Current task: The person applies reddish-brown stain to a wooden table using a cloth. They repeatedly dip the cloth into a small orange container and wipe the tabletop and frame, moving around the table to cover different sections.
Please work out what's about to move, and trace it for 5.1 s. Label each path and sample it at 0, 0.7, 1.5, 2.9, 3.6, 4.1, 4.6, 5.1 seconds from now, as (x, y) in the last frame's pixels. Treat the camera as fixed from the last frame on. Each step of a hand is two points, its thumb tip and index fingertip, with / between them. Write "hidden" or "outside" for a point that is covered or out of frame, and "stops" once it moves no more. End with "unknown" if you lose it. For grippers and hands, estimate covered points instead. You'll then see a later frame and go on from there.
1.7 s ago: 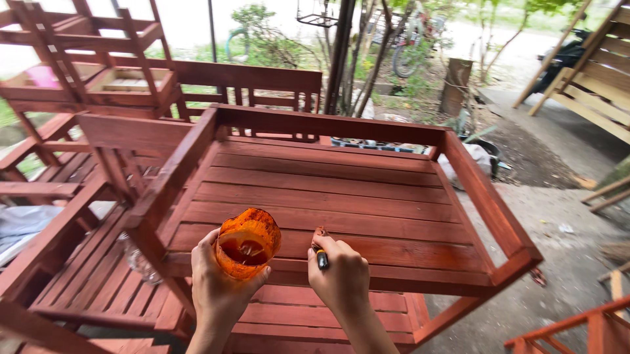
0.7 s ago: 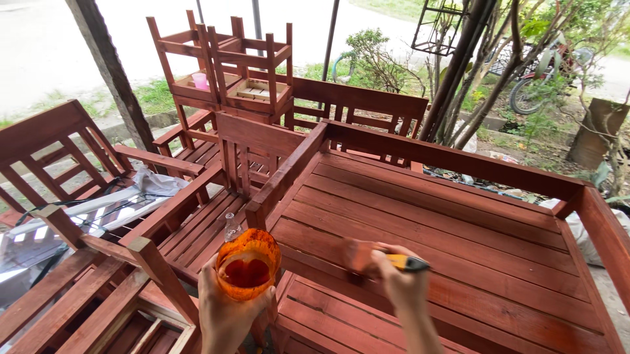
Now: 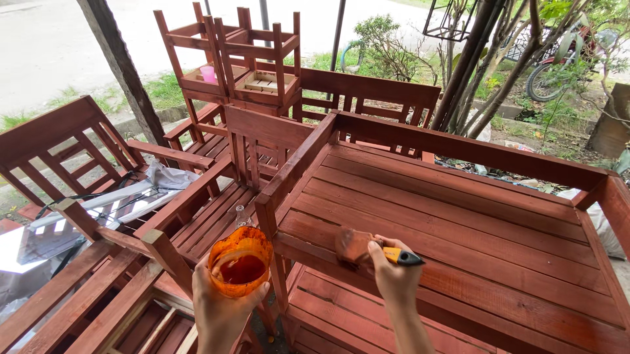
orange plastic stain container: (240, 262) (264, 257) (305, 258) (254, 230) (264, 232) (325, 232) (318, 238) (339, 238)
cloth-wrapped brush with yellow and black handle: (376, 251) (373, 244) (339, 247) (364, 230) (321, 221) (486, 295) (370, 237) (521, 304)
left hand: (267, 284)/(217, 254) (280, 279)/(237, 243) (318, 272)/(286, 232) (283, 254)/(236, 226) (289, 258)/(245, 225) (347, 260)/(310, 218) (340, 268)/(302, 224) (361, 267)/(328, 225)
right hand: (367, 242)/(367, 238) (365, 238)/(368, 229) (323, 251)/(324, 242) (358, 220)/(360, 217) (321, 215)/(321, 213) (479, 282)/(484, 278) (367, 229)/(366, 228) (511, 291)/(514, 288)

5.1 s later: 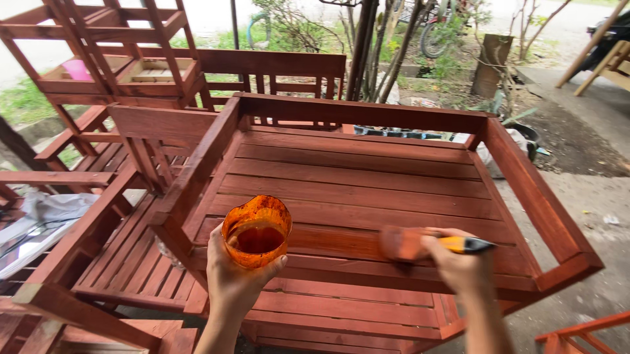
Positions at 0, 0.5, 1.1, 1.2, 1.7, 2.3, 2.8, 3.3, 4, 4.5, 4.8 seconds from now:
orange plastic stain container: (256, 232) (258, 237) (244, 231) (270, 224) (364, 227) (390, 240) (391, 239) (398, 232) (370, 235) (318, 231) (266, 238)
cloth-wrapped brush with yellow and black handle: (433, 244) (358, 236) (324, 239) (371, 243) (530, 263) (489, 283) (496, 282) (530, 301) (561, 316) (447, 284) (362, 259)
left hand: (286, 256)/(242, 222) (287, 263)/(239, 227) (274, 255)/(226, 220) (296, 250)/(252, 212) (382, 258)/(344, 207) (409, 275)/(370, 218) (408, 271)/(373, 217) (413, 267)/(381, 211) (389, 270)/(350, 216) (340, 262)/(298, 214) (291, 264)/(241, 224)
right hand: (424, 235)/(426, 232) (354, 233)/(352, 229) (320, 236)/(318, 229) (368, 240)/(365, 233) (525, 254)/(534, 249) (483, 291)/(480, 272) (487, 293)/(486, 274) (514, 307)/(516, 289) (546, 311)/(553, 297) (440, 278)/(441, 264) (354, 256)/(354, 243)

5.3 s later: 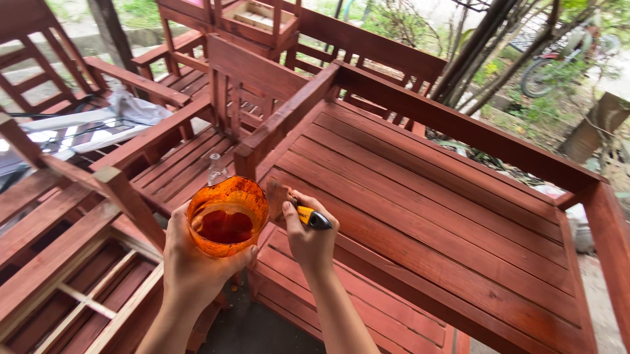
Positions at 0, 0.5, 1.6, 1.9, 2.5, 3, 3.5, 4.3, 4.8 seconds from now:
orange plastic stain container: (227, 216) (215, 208) (237, 240) (257, 257) (266, 258) (220, 235) (180, 235) (222, 286) (164, 250)
cloth-wrapped brush with yellow and black handle: (296, 207) (345, 234) (287, 256) (294, 261) (318, 273) (356, 280) (244, 245) (396, 344) (240, 237)
left hand: (252, 248)/(205, 203) (241, 239)/(190, 200) (249, 261)/(212, 209) (267, 276)/(232, 222) (275, 282)/(244, 223) (229, 262)/(191, 211) (192, 263)/(153, 211) (238, 319)/(190, 266) (181, 282)/(136, 228)
right hand: (288, 202)/(290, 191) (335, 228)/(339, 214) (278, 265)/(272, 239) (275, 272)/(268, 250) (304, 285)/(296, 260) (346, 288)/(353, 269) (240, 253)/(233, 244) (386, 346)/(393, 332) (236, 244)/(234, 229)

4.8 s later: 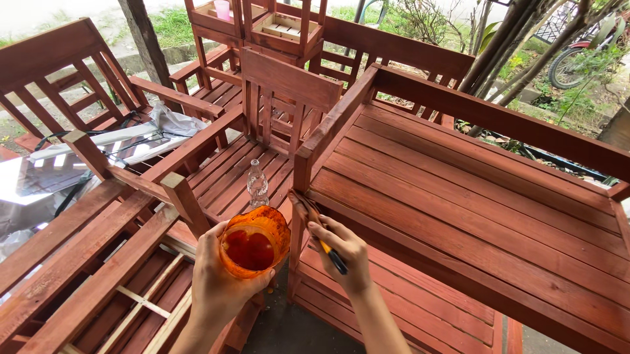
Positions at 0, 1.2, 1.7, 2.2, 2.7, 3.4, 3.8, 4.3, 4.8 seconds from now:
orange plastic stain container: (254, 243) (284, 237) (340, 264) (317, 257) (315, 260) (454, 326) outside (487, 334) outside
cloth-wrapped brush with yellow and black handle: (317, 230) (397, 293) outside (370, 314) (394, 332) outside outside outside outside
left hand: (269, 272)/(230, 223) (294, 268)/(266, 213) (347, 297)/(327, 236) (325, 292)/(307, 229) (323, 297)/(306, 234) outside/(439, 292) outside/(481, 319) outside/(475, 301) outside/(514, 324)
right hand: (313, 236)/(312, 223) (390, 294)/(396, 282) outside (366, 311)/(373, 311) (384, 327)/(390, 321) outside outside outside outside

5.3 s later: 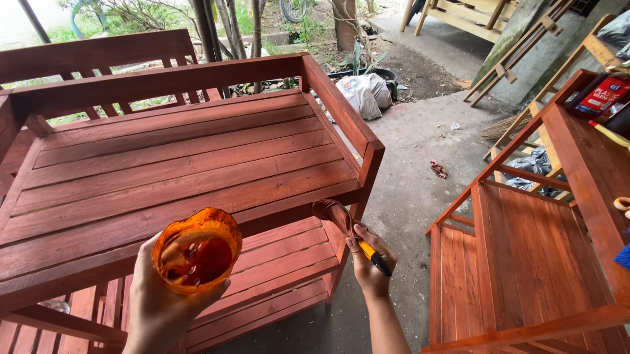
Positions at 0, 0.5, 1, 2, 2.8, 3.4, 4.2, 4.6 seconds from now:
orange plastic stain container: (197, 251) (184, 255) (205, 245) (161, 249) (164, 255) (138, 261) outside outside
cloth-wrapped brush with yellow and black handle: (353, 234) (404, 232) (378, 236) (398, 212) (400, 165) (344, 177) (224, 187) outside
left hand: (225, 280)/(173, 231) (215, 283)/(158, 234) (234, 274)/(182, 223) (194, 273)/(135, 226) (192, 285)/(133, 230) (167, 290)/(107, 243) (16, 336)/outside outside
right hand: (351, 240)/(355, 232) (394, 229)/(403, 223) (371, 240)/(379, 229) (390, 205)/(400, 200) (396, 163)/(408, 156) (339, 187)/(335, 170) (213, 185)/(216, 174) outside

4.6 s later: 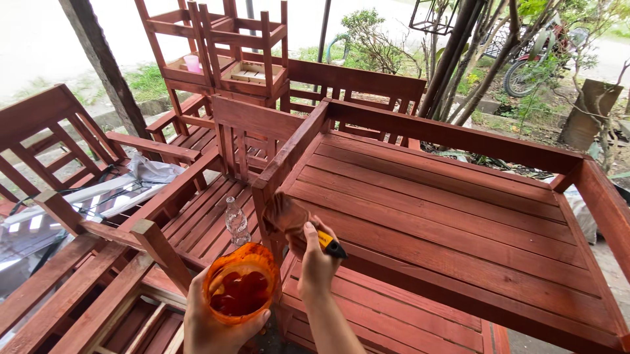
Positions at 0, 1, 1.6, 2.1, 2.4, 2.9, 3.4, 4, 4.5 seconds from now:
orange plastic stain container: (242, 284) (241, 244) (301, 215) (382, 189) (395, 182) (343, 160) (329, 159) (331, 142) (332, 139)
cloth-wrapped brush with yellow and black handle: (307, 229) (305, 181) (413, 166) (418, 164) (430, 158) (431, 141) (354, 126) (351, 124) (349, 120)
left hand: (265, 310)/(220, 261) (261, 270)/(224, 225) (312, 244)/(282, 195) (385, 211)/(364, 165) (399, 202)/(377, 159) (359, 179)/(324, 147) (342, 172)/(311, 144) (346, 158)/(316, 131) (346, 155)/(317, 129)
right hand: (314, 220)/(315, 215) (303, 181)/(301, 181) (412, 160)/(412, 157) (408, 170)/(402, 164) (423, 164)/(414, 158) (433, 136)/(429, 135) (358, 120)/(354, 124) (355, 118)/(354, 122) (353, 114)/(351, 115)

